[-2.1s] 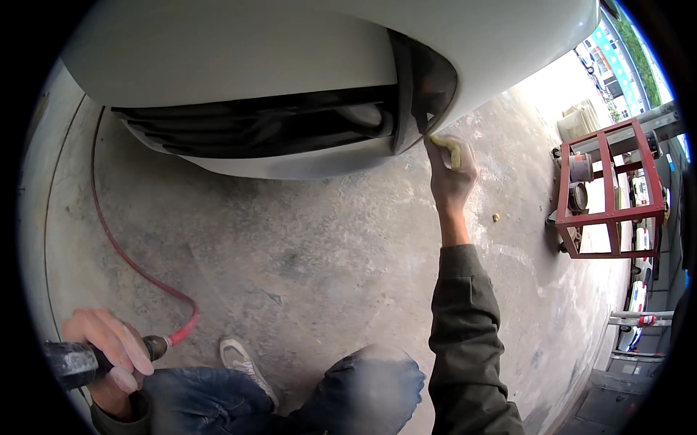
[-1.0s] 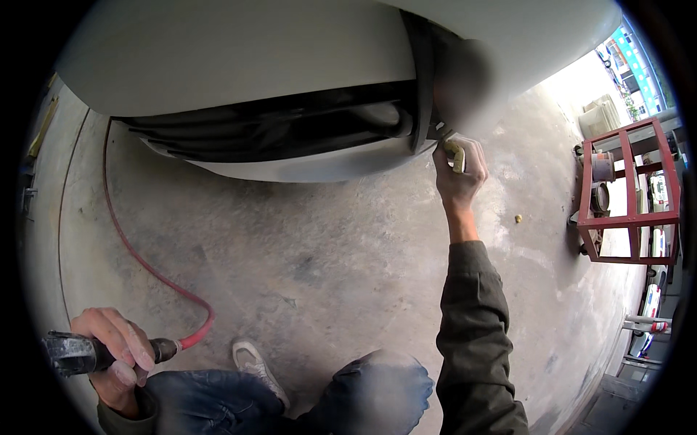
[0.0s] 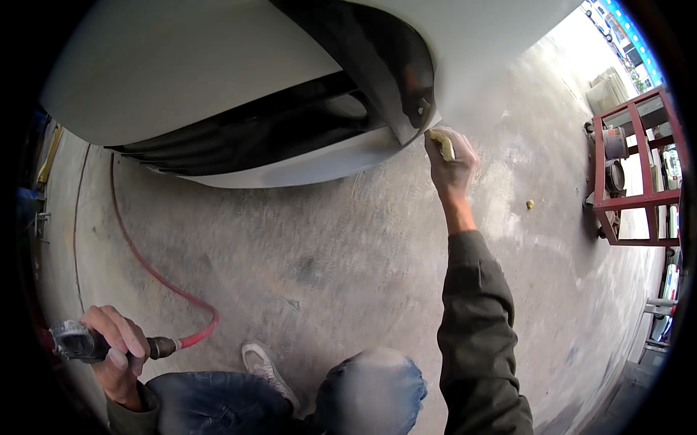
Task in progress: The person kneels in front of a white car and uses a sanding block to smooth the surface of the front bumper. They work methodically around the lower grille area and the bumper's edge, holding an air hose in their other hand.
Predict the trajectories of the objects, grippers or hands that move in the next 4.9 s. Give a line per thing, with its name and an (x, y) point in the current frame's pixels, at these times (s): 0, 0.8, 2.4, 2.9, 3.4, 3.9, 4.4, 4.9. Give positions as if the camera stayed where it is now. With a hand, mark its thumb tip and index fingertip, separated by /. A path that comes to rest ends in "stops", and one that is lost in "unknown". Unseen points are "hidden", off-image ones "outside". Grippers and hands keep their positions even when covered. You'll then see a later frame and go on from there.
yellow and gray sanding block: (443, 142) hidden (534, 104) (545, 110) stops
air blow gun with red hose: (98, 345) (194, 119) (487, 97) (495, 93) stops
left hand: (115, 353)/(115, 342) (196, 132)/(201, 138) (491, 99)/(484, 101) (497, 93)/(493, 95) stops
right hand: (426, 140)/(432, 137) (392, 193)/(396, 188) (532, 104)/(532, 100) (544, 107)/(546, 105) stops

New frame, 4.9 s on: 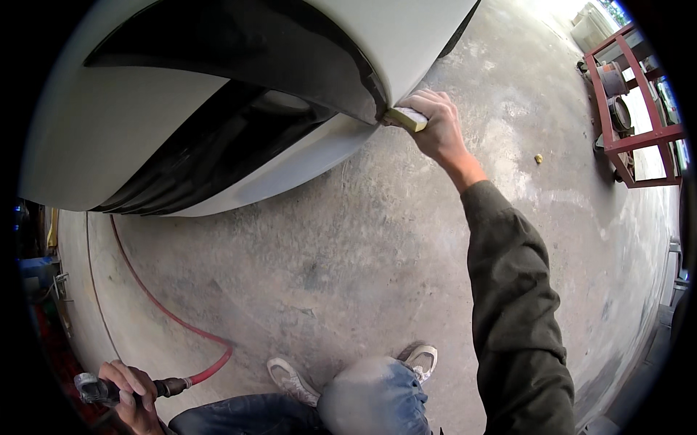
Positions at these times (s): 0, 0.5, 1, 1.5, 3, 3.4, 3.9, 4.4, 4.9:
yellow and gray sanding block: (407, 119) (408, 126) (392, 142) (390, 139) (376, 189) (375, 162) (358, 169) (363, 157) (367, 156)
air blow gun with red hose: (114, 390) (109, 400) (109, 401) (114, 407) (118, 419) (114, 422) (117, 414) (114, 407) (117, 395)
left hand: (119, 388)/(121, 384) (113, 398)/(116, 393) (116, 400)/(119, 395) (120, 405)/(122, 400) (125, 416)/(126, 410) (122, 421)/(124, 414) (124, 413)/(124, 406) (122, 407)/(122, 398) (124, 394)/(125, 388)
right hand: (398, 114)/(396, 109) (409, 126)/(412, 120) (393, 143)/(393, 133) (397, 146)/(393, 127) (374, 191)/(376, 177) (366, 198)/(353, 154) (366, 202)/(356, 151) (371, 189)/(368, 143) (378, 192)/(375, 140)

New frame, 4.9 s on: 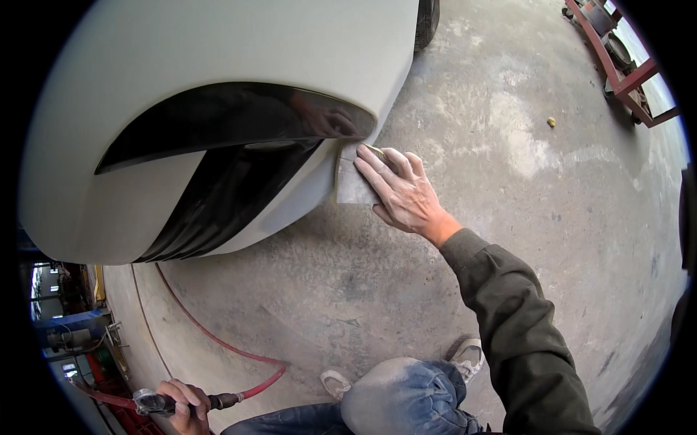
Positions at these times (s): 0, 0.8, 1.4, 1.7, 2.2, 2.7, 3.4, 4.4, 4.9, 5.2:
yellow and gray sanding block: (360, 175) (365, 172) (359, 168) (361, 165) (361, 159) (358, 163) (367, 177) (565, 198) (474, 129) (397, 146)
air blow gun with red hose: (171, 403) (174, 399) (183, 392) (186, 391) (179, 391) (183, 393) (175, 409) outside hidden (508, 419)
left hand: (177, 401)/(178, 399) (181, 397)/(183, 396) (196, 392)/(194, 388) (198, 392)/(197, 390) (194, 394)/(191, 389) (197, 393)/(196, 390) (184, 407)/(186, 405) outside unknown
right hand: (381, 205)/(362, 160) (382, 194)/(358, 150) (389, 190)/(359, 146) (389, 190)/(360, 145) (389, 187)/(363, 142) (388, 187)/(359, 141) (388, 197)/(363, 161) (564, 216)/(554, 204) (457, 157)/(458, 149) (397, 149)/(378, 154)

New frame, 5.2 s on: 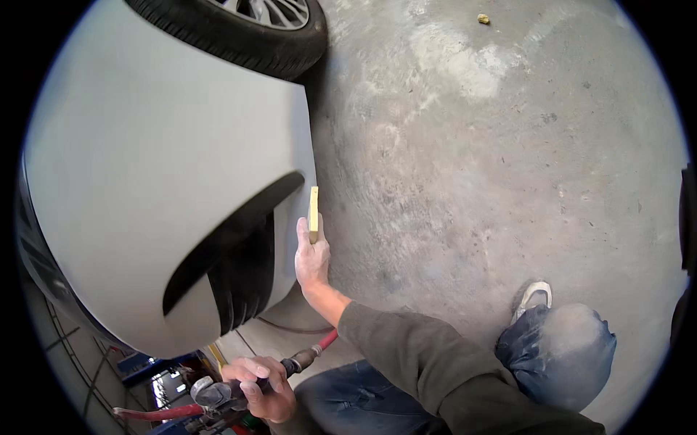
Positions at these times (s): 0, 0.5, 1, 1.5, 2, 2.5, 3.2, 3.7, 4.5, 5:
yellow and gray sanding block: (315, 213) (305, 122) (308, 78) (308, 81) (237, 91) (249, 118) (315, 125) (298, 79) (338, 163) (326, 207)
air blow gun with red hose: (237, 389) (245, 384) (243, 363) (264, 340) (249, 345) (242, 344) (244, 342) (239, 358) (231, 368) (232, 382)
left hand: (240, 386)/(246, 378) (253, 380)/(255, 377) (247, 356)/(251, 357) (244, 373)/(244, 366) (238, 359)/(242, 357) (249, 338)/(251, 336) (253, 338)/(254, 337) (250, 359)/(250, 356) (240, 364)/(244, 360) (242, 385)/(245, 377)
right hand: (307, 225)/(311, 222) (298, 133)/(314, 119) (293, 97)/(311, 84) (295, 89)/(315, 81) (217, 110)/(257, 73) (229, 139)/(275, 98) (295, 133)/(330, 123) (289, 84)/(313, 81) (337, 174)/(327, 177) (309, 218)/(314, 231)

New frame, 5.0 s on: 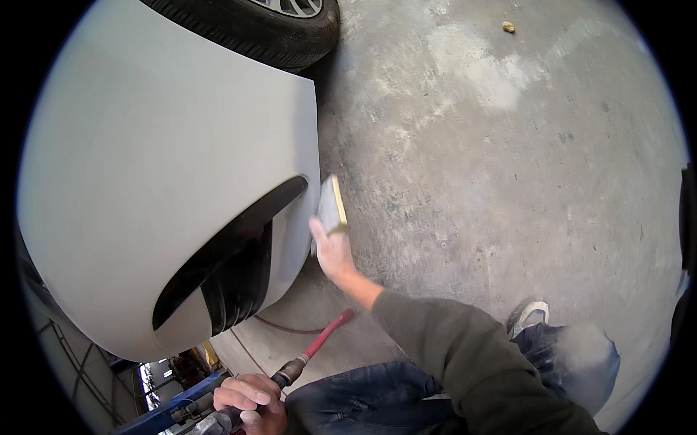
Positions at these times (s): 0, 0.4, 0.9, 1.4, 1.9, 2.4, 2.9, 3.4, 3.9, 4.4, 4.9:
yellow and gray sanding block: (330, 209) (345, 169) (302, 146) (293, 162) (234, 215) (206, 266) (228, 247) (231, 164) (231, 114) (174, 82) (135, 141)
air blow gun with red hose: (235, 411) (232, 403) (223, 396) (221, 414) (216, 423) (218, 423) (213, 417) (209, 410) (217, 417) (222, 405) (225, 401)
left hand: (247, 415)/(249, 404) (243, 405)/(243, 395) (233, 399)/(235, 389) (233, 416)/(234, 405) (230, 424)/(230, 414) (234, 424)/(233, 414) (226, 419)/(229, 409) (226, 413)/(227, 404) (233, 419)/(234, 408) (238, 405)/(238, 390) (244, 397)/(244, 388)
right hand: (312, 221)/(316, 234) (349, 169)/(347, 161) (284, 160)/(301, 148) (282, 182)/(283, 164) (221, 226)/(219, 207) (220, 273)/(194, 265) (242, 246)/(220, 233) (230, 199)/(210, 164) (197, 163)/(221, 101) (141, 127)/(169, 54) (123, 193)/(145, 101)

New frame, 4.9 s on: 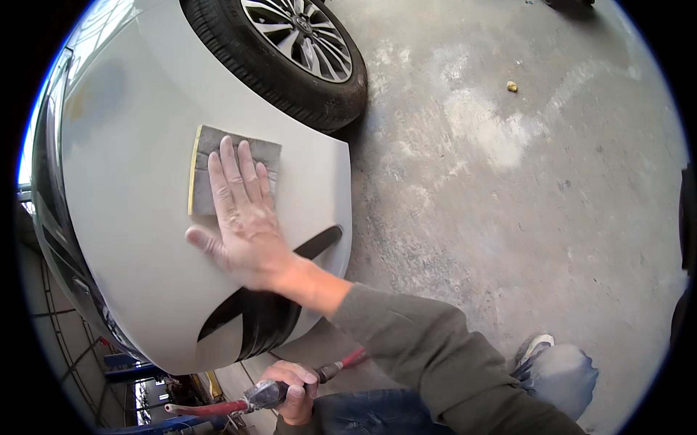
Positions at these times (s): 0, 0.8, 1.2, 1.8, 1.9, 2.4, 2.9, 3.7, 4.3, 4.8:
yellow and gray sanding block: (233, 174) (327, 130) (347, 155) (356, 254) (353, 285) (293, 198) (207, 260) (138, 316) (137, 344) (163, 426)
air blow gun with red hose: (278, 390) (273, 395) (275, 418) outside outside (270, 429) outside outside outside outside
left hand: (298, 386)/(295, 382) (288, 393)/(288, 387) (292, 417)/(291, 407) outside/(274, 425) (294, 434)/(290, 422) (294, 426)/(291, 421) (267, 434)/(267, 431) outside outside outside
right hand: (215, 212)/(244, 144) (319, 129)/(329, 124) (332, 165)/(353, 152) (355, 248)/(352, 255) (356, 278)/(354, 284) (296, 235)/(301, 201) (209, 305)/(192, 252) (152, 335)/(125, 303) (138, 344)/(118, 334) (171, 434)/(167, 432)

